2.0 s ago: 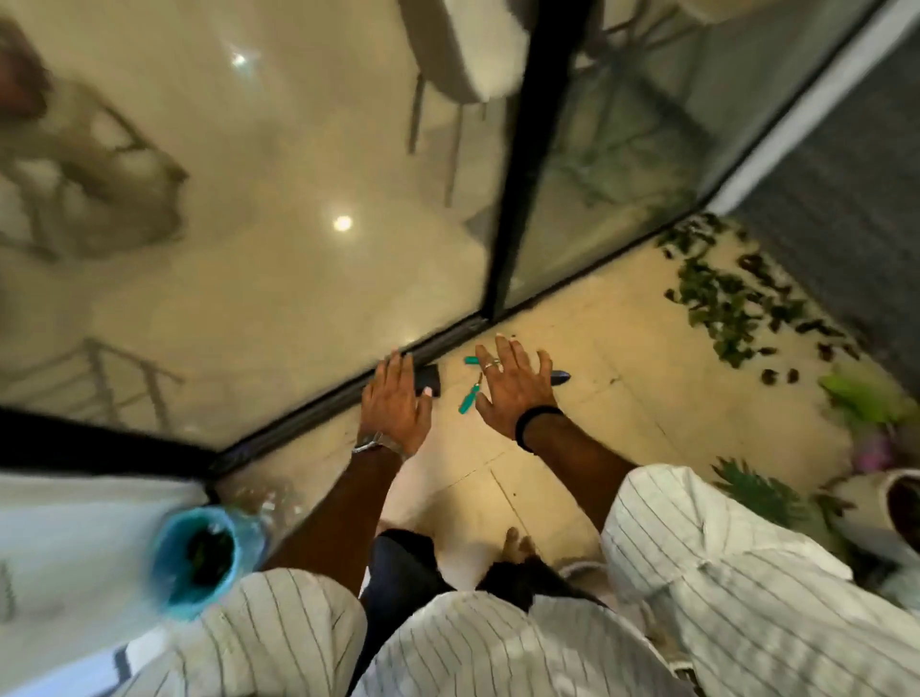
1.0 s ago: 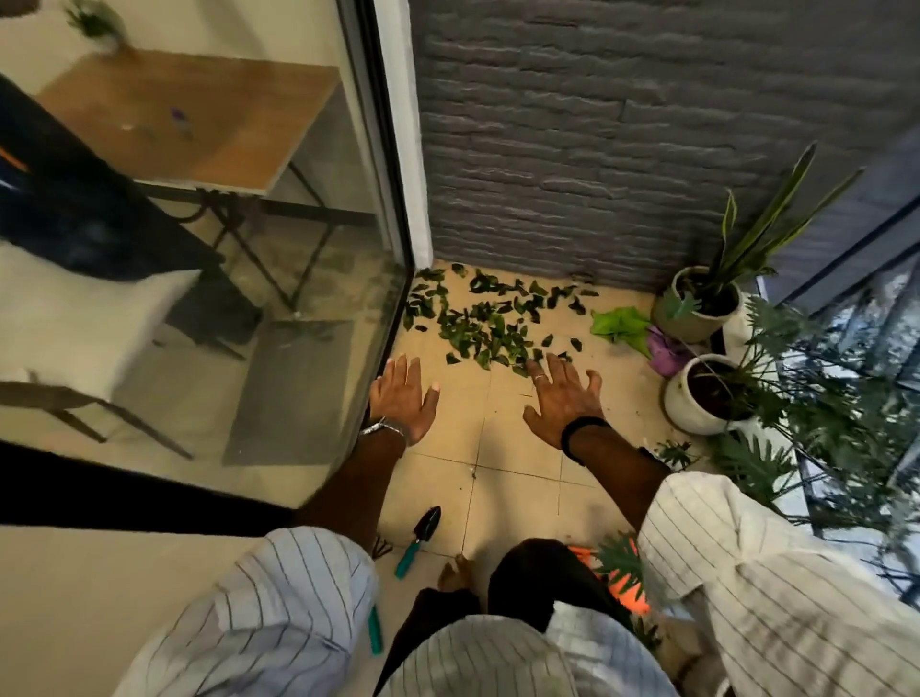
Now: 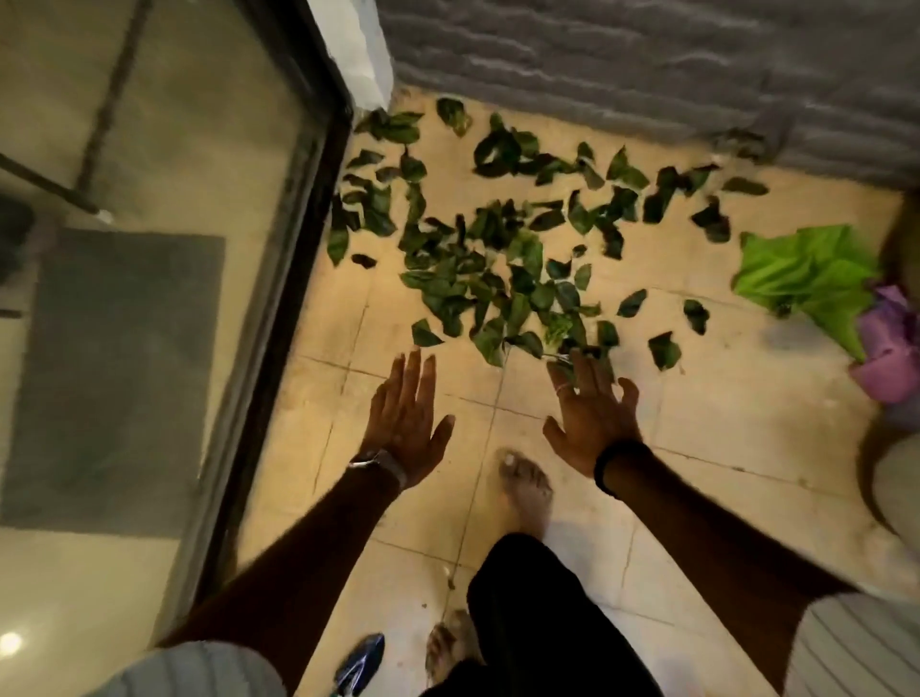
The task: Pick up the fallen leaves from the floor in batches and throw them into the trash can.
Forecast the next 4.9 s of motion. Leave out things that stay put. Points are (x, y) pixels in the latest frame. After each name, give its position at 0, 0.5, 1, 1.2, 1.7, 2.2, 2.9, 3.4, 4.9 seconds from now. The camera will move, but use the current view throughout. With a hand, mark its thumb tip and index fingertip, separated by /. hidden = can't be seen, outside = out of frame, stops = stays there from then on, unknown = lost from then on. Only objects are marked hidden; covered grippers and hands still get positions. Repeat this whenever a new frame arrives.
bunch of green leaves: (425, 333) (431, 337) (447, 338) (484, 369) (477, 381) (487, 384) (515, 395) (527, 399) (490, 407)
left hand: (449, 405)/(423, 351) (429, 345)/(422, 328) (452, 347)/(458, 335) (483, 360)/(499, 363) (463, 355)/(473, 371) (493, 358)/(504, 354) (500, 363)/(516, 375) (525, 366)/(534, 378) (470, 367)/(487, 383)
right hand: (541, 409)/(548, 355) (510, 378)/(484, 360) (490, 344)/(480, 339) (488, 391)/(477, 388) (558, 376)/(559, 361) (496, 385)/(488, 379) (624, 390)/(620, 380) (608, 371)/(610, 363) (498, 408)/(479, 396)

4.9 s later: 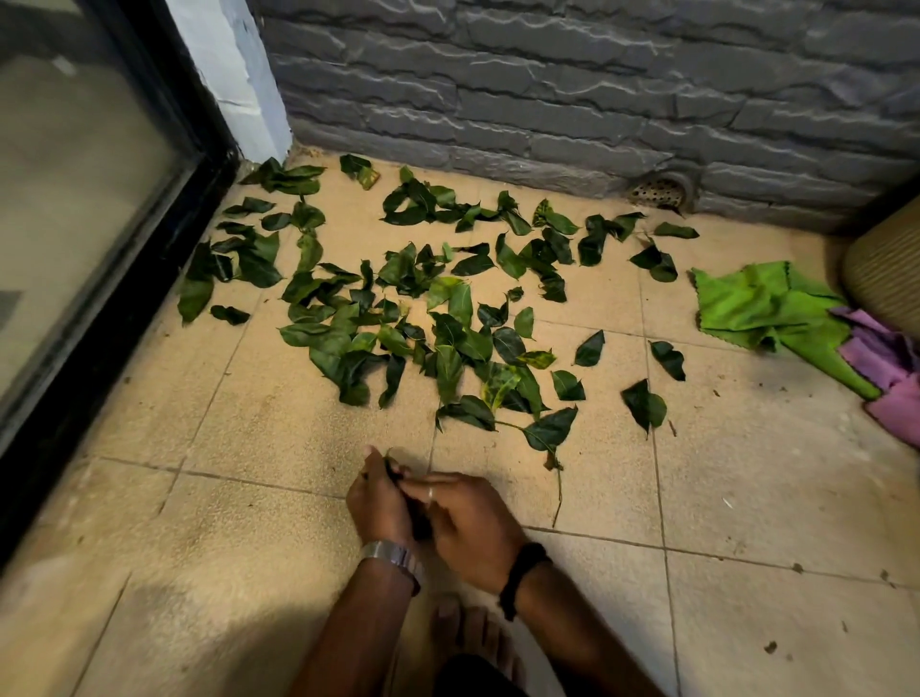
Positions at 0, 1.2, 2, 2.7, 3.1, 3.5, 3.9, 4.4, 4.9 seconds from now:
bunch of green leaves: (413, 506) (407, 452) (436, 479) (452, 474) (463, 480) (476, 462) (442, 456) (446, 467) (435, 468)
left hand: (378, 444)/(405, 465) (388, 412)/(434, 421) (423, 423)/(436, 454) (434, 421)/(446, 447) (452, 422)/(460, 452) (456, 411)/(490, 436) (421, 405)/(433, 434) (430, 407)/(437, 436) (407, 417)/(432, 444)
right hand: (423, 502)/(391, 485) (413, 457)/(397, 455) (610, 424)/(607, 416) (575, 434)/(564, 417) (647, 412)/(647, 400) (490, 474)/(474, 452) (645, 395)/(633, 376) (660, 368)/(648, 363) (451, 480)/(425, 455)

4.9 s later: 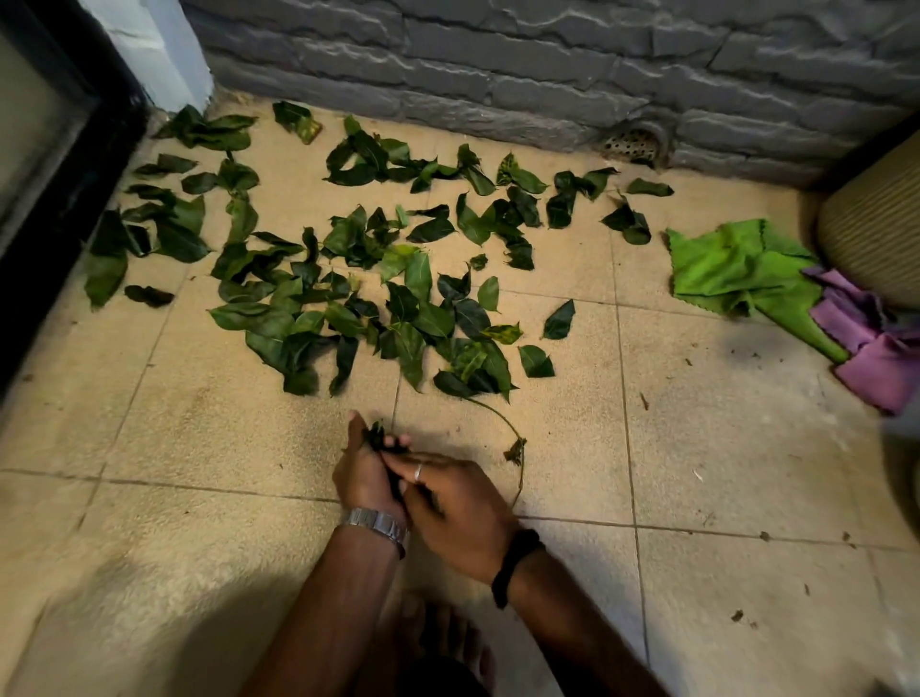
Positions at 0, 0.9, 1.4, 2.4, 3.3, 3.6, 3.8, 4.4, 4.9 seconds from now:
bunch of green leaves: (391, 463) (360, 463) (362, 485) (356, 485) (384, 480) (361, 495) (360, 489) (371, 493) (325, 492)
small green leaf: (536, 361) (536, 361) (536, 361) (536, 361) (392, 398) hidden hidden hidden hidden
left hand: (360, 406)/(387, 435) (327, 403)/(374, 419) (321, 417)/(343, 454) (325, 420)/(357, 455) (357, 410)/(387, 436) (340, 423)/(353, 456) (329, 417)/(339, 451) (345, 409)/(371, 435) (278, 431)/(298, 459)
right hand: (406, 477)/(378, 450) (369, 478)/(353, 466) (506, 358)/(509, 349) (378, 498)/(358, 495) (418, 431)/(405, 415) (401, 509)/(367, 504) (481, 404)/(460, 380) (411, 429)/(402, 412) (405, 382)/(384, 367)

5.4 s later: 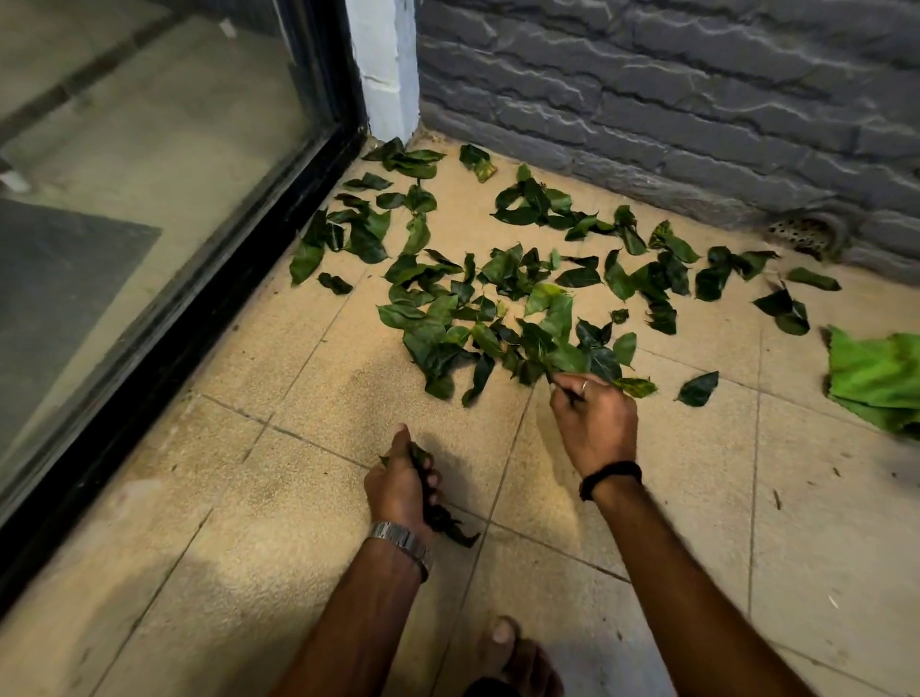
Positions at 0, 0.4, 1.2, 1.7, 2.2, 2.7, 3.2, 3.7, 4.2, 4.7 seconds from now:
bunch of green leaves: (433, 496) (466, 485) (504, 506) (460, 494) (390, 504) (395, 490) (448, 518) (454, 518) (467, 517) (475, 515)
left hand: (413, 424)/(420, 450) (458, 422)/(478, 455) (496, 421)/(496, 453) (455, 438)/(469, 465) (356, 423)/(379, 447) (375, 429)/(400, 447) (430, 434)/(443, 472) (436, 435)/(447, 468) (458, 437)/(470, 460) (453, 432)/(463, 464)
right hand: (556, 394)/(552, 377) (487, 517)/(461, 490) (706, 379)/(702, 377) (472, 512)/(445, 488) (434, 393)/(432, 376) (402, 526)/(386, 495) (495, 483)/(471, 470) (594, 405)/(597, 399) (589, 431)/(586, 408) (579, 507)/(569, 478)

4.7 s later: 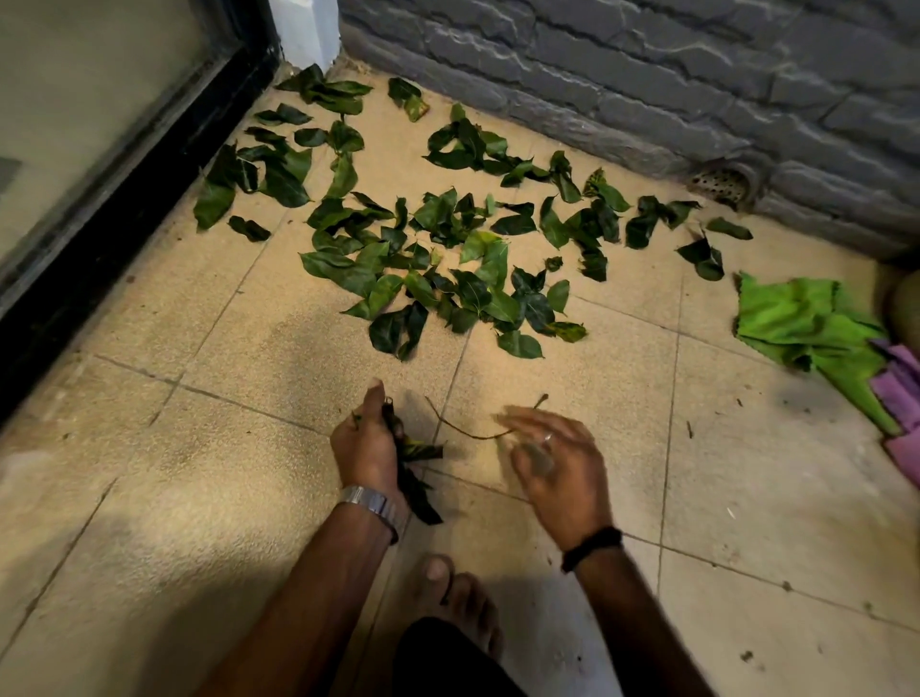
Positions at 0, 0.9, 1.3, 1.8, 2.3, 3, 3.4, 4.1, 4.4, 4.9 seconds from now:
bunch of green leaves: (408, 463) (398, 447) (394, 464) (380, 455) (331, 469) (388, 474) (394, 462) (435, 434) (436, 446) (420, 429)
thin curved stem: (479, 437) (405, 393) (388, 378) (359, 387) (278, 379) (364, 379) (377, 363) (429, 376) (412, 378) (418, 361)
left hand: (384, 383)/(394, 413) (377, 381)/(402, 416) (364, 380)/(386, 408) (369, 395)/(391, 416) (293, 392)/(314, 419) (376, 393)/(385, 416) (389, 385)/(402, 388) (425, 392)/(462, 400) (416, 386)/(438, 403) (416, 380)/(442, 397)
right hand: (511, 449)/(501, 422) (405, 465)/(388, 464) (520, 352)/(519, 335) (388, 463)/(363, 441) (391, 333)/(379, 323) (478, 331)/(465, 317) (485, 293)/(493, 303) (441, 445)/(437, 442) (475, 436)/(473, 432) (421, 446)/(417, 443)

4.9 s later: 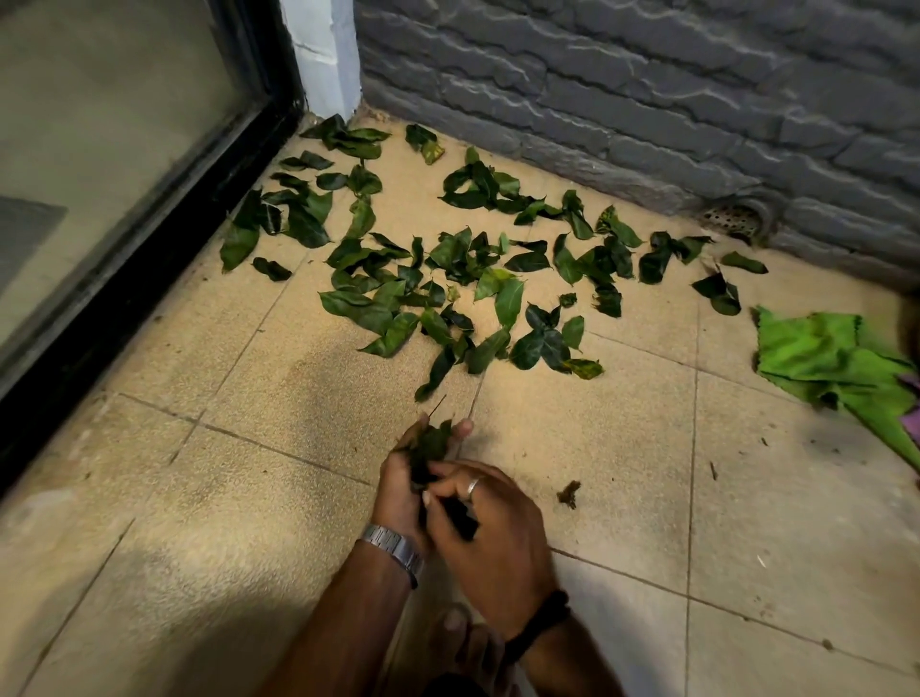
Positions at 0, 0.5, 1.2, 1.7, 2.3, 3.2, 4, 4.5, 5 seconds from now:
bunch of green leaves: (436, 471) (424, 499) (399, 504) (423, 503) (402, 507) (391, 477) (418, 507) (423, 510) (467, 513)
left hand: (431, 420)/(458, 437) (407, 418)/(424, 428) (379, 422)/(387, 459) (408, 418)/(434, 433) (373, 434)/(384, 455) (397, 426)/(416, 444) (399, 434)/(404, 442) (404, 431)/(411, 438) (456, 427)/(479, 437)
right hand: (437, 492)/(433, 489) (536, 466)/(546, 439) (560, 378)/(559, 344) (483, 439)/(481, 426) (458, 405)/(434, 378) (416, 486)/(392, 464) (510, 378)/(500, 364) (519, 377)/(507, 371) (457, 453)/(466, 470)

